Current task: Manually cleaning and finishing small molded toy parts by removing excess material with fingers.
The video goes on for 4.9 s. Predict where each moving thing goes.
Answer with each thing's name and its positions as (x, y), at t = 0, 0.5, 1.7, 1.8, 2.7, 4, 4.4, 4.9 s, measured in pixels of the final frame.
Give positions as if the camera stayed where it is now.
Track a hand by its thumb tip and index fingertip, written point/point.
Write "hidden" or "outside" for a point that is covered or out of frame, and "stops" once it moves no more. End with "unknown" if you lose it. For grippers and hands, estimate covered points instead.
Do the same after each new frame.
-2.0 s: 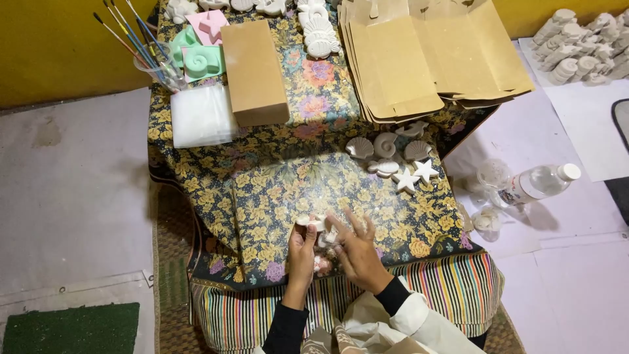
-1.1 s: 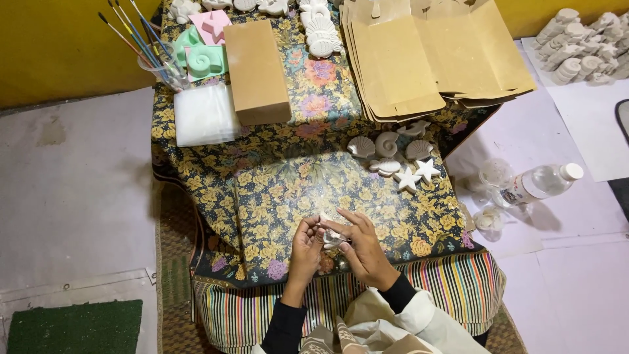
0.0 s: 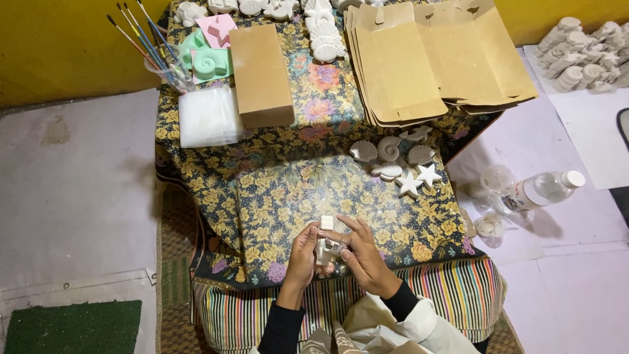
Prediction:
white plaster dolphin figure: (325, 239) (323, 233) (327, 224) (327, 223) (327, 223) (329, 223) (327, 223) (327, 228)
small gray sandpaper piece: (334, 246) (331, 246) (354, 220) (352, 222) (324, 233) (322, 233) (321, 232) (333, 217)
left hand: (313, 228)/(326, 225) (311, 226)/(325, 220) (312, 220)/(325, 215) (310, 218)/(322, 209) (318, 222)/(330, 202) (321, 223)/(336, 202) stops
right hand: (342, 251)/(324, 236) (340, 255)/(321, 236) (353, 230)/(354, 228) (354, 228)/(353, 231) (332, 240)/(326, 236) (331, 240)/(322, 234) (329, 237)/(323, 232) (338, 224)/(335, 221)

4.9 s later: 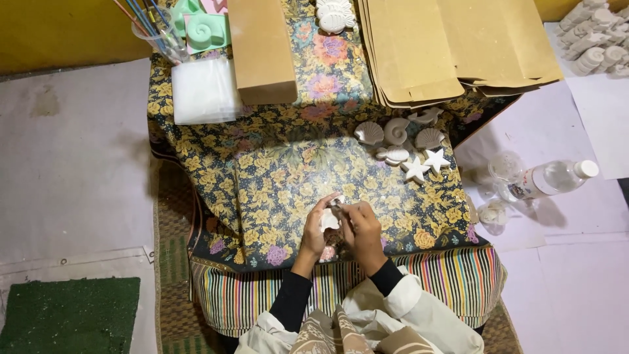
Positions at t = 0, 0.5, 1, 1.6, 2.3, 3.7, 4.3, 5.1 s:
small gray sandpaper piece: (337, 205) (324, 219) (333, 207) (334, 204) (330, 209) (331, 207) (327, 217) (323, 225)
right hand: (343, 212)/(340, 209) (332, 227)/(326, 223) (338, 217)/(332, 212) (338, 212)/(334, 209) (335, 219)/(331, 218) (334, 215)/(329, 211) (335, 223)/(331, 221) (330, 233)/(322, 230)

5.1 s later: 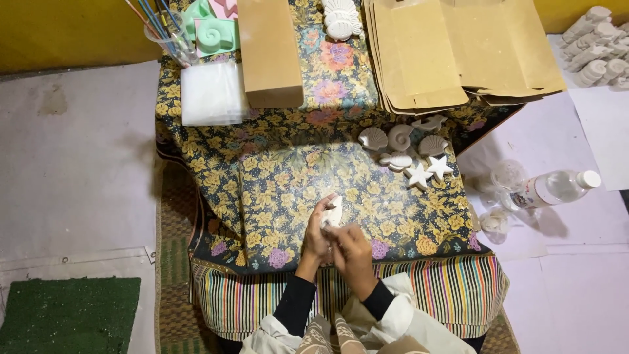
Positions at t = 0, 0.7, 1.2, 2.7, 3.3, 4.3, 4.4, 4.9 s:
small gray sandpaper piece: (326, 227) (323, 224) (327, 221) (342, 205) (340, 207) (369, 210) (368, 210) (338, 220)
right hand: (333, 236)/(325, 232) (330, 231)/(324, 231) (338, 228)/(331, 227) (345, 213)/(341, 208) (344, 216)/(337, 212) (370, 210)/(366, 213) (370, 210)/(365, 212) (347, 224)/(338, 223)

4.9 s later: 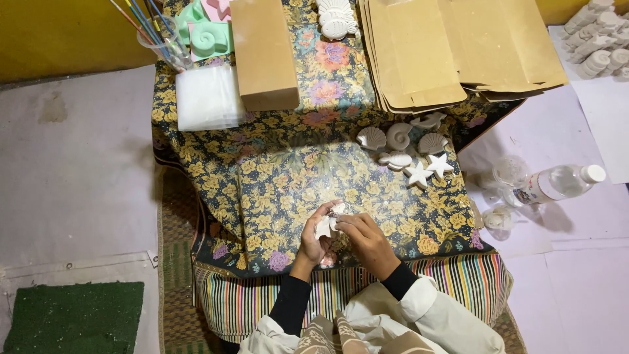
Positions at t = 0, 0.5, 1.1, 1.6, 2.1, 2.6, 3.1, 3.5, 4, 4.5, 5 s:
small gray sandpaper piece: (335, 221) (343, 210) (334, 232) (344, 209) (329, 235) (342, 216) (337, 224) (327, 237) (344, 211) stops
right hand: (344, 225)/(335, 225) (350, 223)/(338, 220) (343, 237)/(327, 235) (349, 226)/(342, 217) (337, 250)/(327, 240) (349, 229)/(336, 223) (344, 235)/(332, 230) (337, 247)/(324, 243) (348, 224)/(335, 218) stops

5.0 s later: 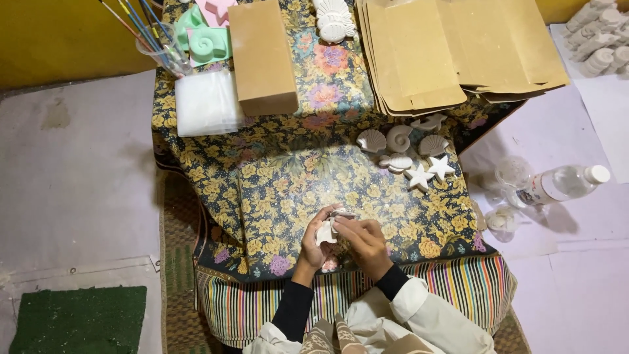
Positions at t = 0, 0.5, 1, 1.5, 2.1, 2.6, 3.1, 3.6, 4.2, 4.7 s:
small gray sandpaper piece: (340, 216) (350, 201) (327, 225) (320, 229) (320, 229) (337, 214) (319, 236) (334, 213) (316, 242) (333, 214)
right hand: (346, 228)/(331, 223) (360, 216)/(346, 208) (338, 243)/(328, 233) (332, 245)/(319, 236) (330, 239)/(315, 235) (343, 229)/(327, 224) (331, 242)/(316, 240) (339, 227)/(328, 221) (328, 246)/(314, 244) (343, 227)/(328, 221)

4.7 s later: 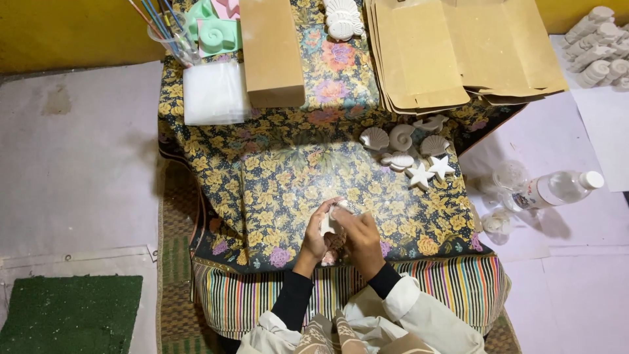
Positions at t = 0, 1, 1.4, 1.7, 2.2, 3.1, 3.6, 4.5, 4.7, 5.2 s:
small gray sandpaper piece: (338, 207) (325, 223) (320, 232) (320, 232) (326, 219) (329, 214) (323, 234) (336, 219) (334, 230) (327, 237)
right hand: (347, 221)/(333, 214) (340, 228)/(324, 225) (334, 235)/(319, 231) (332, 239)/(314, 235) (342, 224)/(326, 220) (339, 226)/(326, 220) (334, 242)/(320, 238) (347, 240)/(334, 223) (346, 251)/(335, 235) (344, 244)/(327, 244)

